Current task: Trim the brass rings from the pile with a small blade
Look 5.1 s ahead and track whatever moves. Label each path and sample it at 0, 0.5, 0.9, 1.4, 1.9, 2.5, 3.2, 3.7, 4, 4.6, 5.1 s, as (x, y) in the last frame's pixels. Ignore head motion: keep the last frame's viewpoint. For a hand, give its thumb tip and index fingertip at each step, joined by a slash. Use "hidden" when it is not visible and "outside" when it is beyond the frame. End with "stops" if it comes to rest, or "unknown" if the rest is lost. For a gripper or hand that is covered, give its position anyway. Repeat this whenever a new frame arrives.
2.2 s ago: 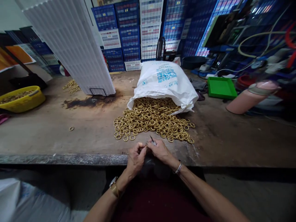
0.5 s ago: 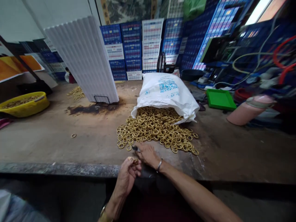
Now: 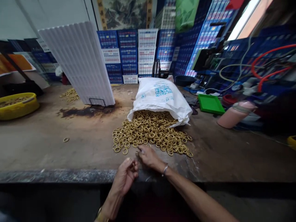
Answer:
small trimming blade: (140, 150) (152, 152) (151, 151) (151, 156) (146, 161) (148, 146) (154, 150) (151, 154) (154, 153) (150, 154) (152, 136)
brass ring: (137, 154) (144, 157) (145, 157) (145, 158) (143, 161) (137, 170) hidden hidden hidden hidden hidden
brass ring: hidden (148, 146) (148, 146) (148, 146) (148, 146) (148, 151) (147, 158) (145, 159) (145, 159) (148, 163) (141, 164)
left hand: (133, 160)/(133, 161) (144, 157)/(143, 157) (144, 158)/(144, 159) (142, 157)/(142, 162) (141, 159)/(142, 164) (138, 159)/(139, 161) (147, 162)/(147, 158) (145, 159)/(146, 165) (143, 158)/(144, 163) (146, 163)/(147, 169) (141, 161)/(141, 160)
right hand: (141, 154)/(139, 155) (145, 156)/(147, 158) (145, 154)/(146, 157) (148, 157)/(147, 160) (148, 164)/(145, 165) (148, 148)/(149, 146) (148, 157)/(149, 157) (145, 157)/(147, 161) (149, 156)/(149, 160) (153, 157)/(150, 156) (152, 138)/(154, 136)

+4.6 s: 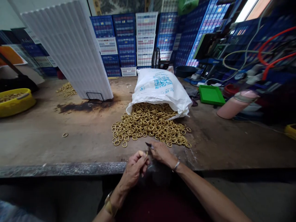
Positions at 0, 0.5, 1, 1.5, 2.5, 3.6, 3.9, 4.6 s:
small trimming blade: (150, 146) (151, 128) (150, 137) (151, 139) (147, 147) (147, 142) (147, 146) (148, 145)
brass ring: (147, 155) (140, 156) hidden hidden hidden hidden hidden hidden
brass ring: hidden hidden hidden (145, 146) (142, 148) (134, 158) (135, 160) hidden
left hand: (145, 154)/(146, 160) (141, 153)/(141, 152) (140, 152)/(138, 154) (141, 150)/(143, 147) (141, 148)/(141, 150) (137, 148)/(135, 152) (137, 147)/(137, 149) (139, 148)/(139, 150)
right hand: (152, 148)/(150, 148) (152, 130)/(153, 128) (151, 140)/(150, 138) (146, 144)/(146, 144) (147, 150)/(146, 152) (141, 147)/(142, 148) stops

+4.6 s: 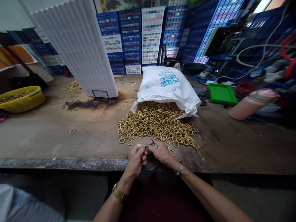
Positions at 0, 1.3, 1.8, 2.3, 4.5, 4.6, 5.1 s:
small trimming blade: (154, 144) (158, 134) (157, 130) (169, 128) (161, 152) (163, 153) (161, 155)
brass ring: hidden (160, 152) (160, 152) (160, 152) (158, 155) (157, 156) (155, 158)
left hand: (145, 147)/(144, 148) (144, 149)/(145, 152) (143, 150)/(141, 152) (145, 147)/(146, 150) (157, 181)/(157, 181) (161, 191)/(161, 191) (153, 156)/(152, 162)
right hand: (148, 146)/(149, 149) (157, 135)/(156, 134) (157, 131)/(157, 131) (162, 131)/(162, 129) (161, 155)/(159, 152) (160, 154)/(158, 154) (156, 156)/(155, 158)

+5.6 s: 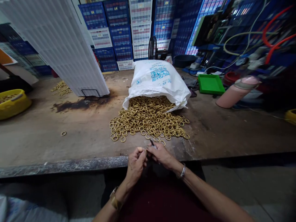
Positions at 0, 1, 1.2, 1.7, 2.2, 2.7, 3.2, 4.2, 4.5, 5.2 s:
small trimming blade: (153, 144) (149, 150) (158, 143) (164, 141) (153, 146) (152, 142) (154, 140) (158, 139) (158, 139) (153, 142)
brass ring: (162, 143) (162, 143) (160, 144) (153, 146) (146, 148) (145, 148) (146, 148) (138, 158) (139, 159) hidden
brass ring: (156, 139) (156, 139) hidden hidden hidden hidden hidden hidden hidden (146, 148)
left hand: (146, 150)/(147, 156) (144, 151)/(146, 157) (146, 153)/(148, 157) (140, 149)/(143, 149) (146, 148)/(146, 151) (144, 148)/(146, 152) (143, 148)/(143, 153) (140, 148)/(141, 149) (141, 148)/(142, 150) (145, 148)/(146, 152)
right hand: (146, 147)/(148, 150) (152, 153)/(148, 154) (159, 144)/(156, 143) (162, 145)/(163, 140) (148, 146)/(148, 148) (145, 145)/(147, 148) (147, 143)/(148, 147) (157, 141)/(158, 138) (156, 141)/(156, 140) (148, 144)/(149, 147)

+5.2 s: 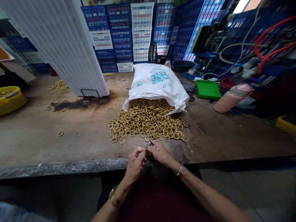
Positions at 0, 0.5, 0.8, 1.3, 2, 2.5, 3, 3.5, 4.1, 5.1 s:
small trimming blade: (152, 144) (153, 147) (148, 153) (152, 140) (153, 141) (150, 143) (153, 142) (147, 151) (142, 135) (149, 143)
brass ring: (147, 139) (147, 139) (147, 139) (147, 139) (145, 144) (143, 149) (145, 149) (142, 150) (137, 154) hidden
left hand: (145, 150)/(145, 154) (142, 149)/(143, 154) (141, 149)/(142, 155) (138, 149)/(140, 154) (138, 147)/(139, 147) (143, 150)/(143, 152) (141, 148)/(142, 153) (141, 149)/(142, 155) (135, 151)/(136, 154) (139, 147)/(140, 147)
right hand: (147, 146)/(148, 149) (149, 148)/(149, 150) (147, 155)/(145, 156) (152, 142)/(151, 140) (147, 144)/(148, 145) (143, 146)/(146, 149) (147, 145)/(148, 148) (146, 152)/(145, 155) (142, 138)/(143, 134) (142, 148)/(145, 148)

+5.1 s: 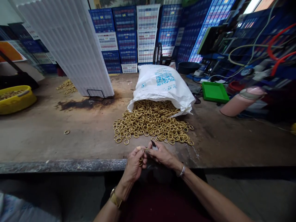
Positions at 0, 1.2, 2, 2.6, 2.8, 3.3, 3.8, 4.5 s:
small trimming blade: (154, 145) (149, 153) (155, 140) (155, 146) (154, 147) (154, 145) (153, 146) (155, 145)
brass ring: (146, 150) (144, 153) (144, 156) hidden hidden hidden hidden hidden
brass ring: hidden (155, 142) (154, 142) (148, 148) (147, 148) stops
left hand: (143, 149)/(144, 148) (144, 150)/(144, 154) (143, 151)/(143, 154) (144, 149)/(145, 149) (143, 148)/(144, 149) (145, 150)/(145, 155) stops
right hand: (147, 150)/(150, 150) (151, 156)/(148, 156) (154, 143)/(155, 140) (150, 146)/(150, 148) (149, 147)/(149, 149) (148, 147)/(149, 150) (147, 148)/(149, 152) (150, 147)/(149, 150)

